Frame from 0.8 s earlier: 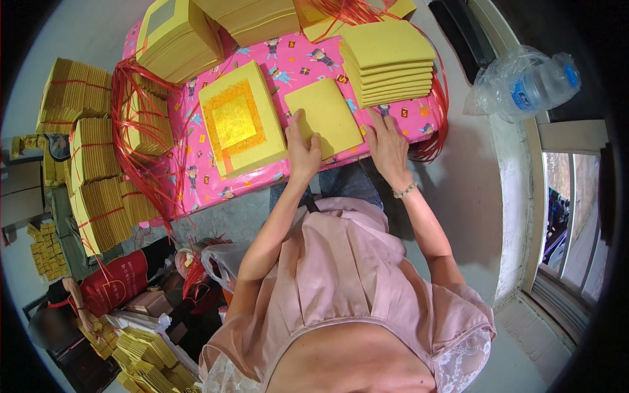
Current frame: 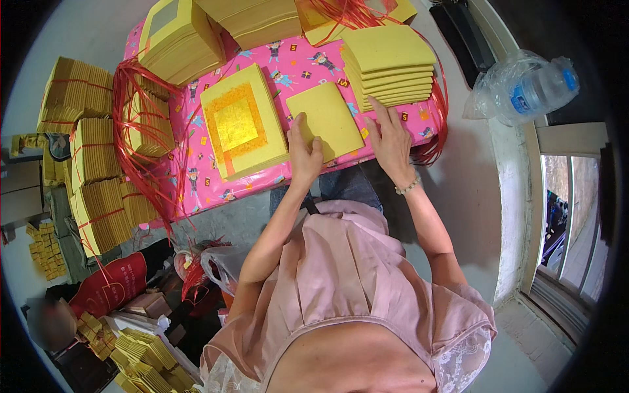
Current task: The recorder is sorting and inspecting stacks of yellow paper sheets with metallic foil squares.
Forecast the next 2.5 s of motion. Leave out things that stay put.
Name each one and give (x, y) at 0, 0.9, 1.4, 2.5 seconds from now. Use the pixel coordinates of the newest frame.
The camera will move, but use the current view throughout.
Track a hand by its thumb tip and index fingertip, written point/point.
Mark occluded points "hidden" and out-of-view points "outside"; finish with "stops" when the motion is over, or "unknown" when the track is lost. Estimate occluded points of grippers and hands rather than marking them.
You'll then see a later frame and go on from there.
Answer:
small stack of plain yellow folded paper: (324, 122) (323, 106) stops
left hand: (315, 139)/(299, 113) (326, 135)/(304, 108) (244, 172)/(221, 155) (248, 171)/(225, 155)
right hand: (370, 120)/(374, 99) (340, 140)/(338, 120) (299, 151)/(289, 132) (287, 155)/(279, 120)

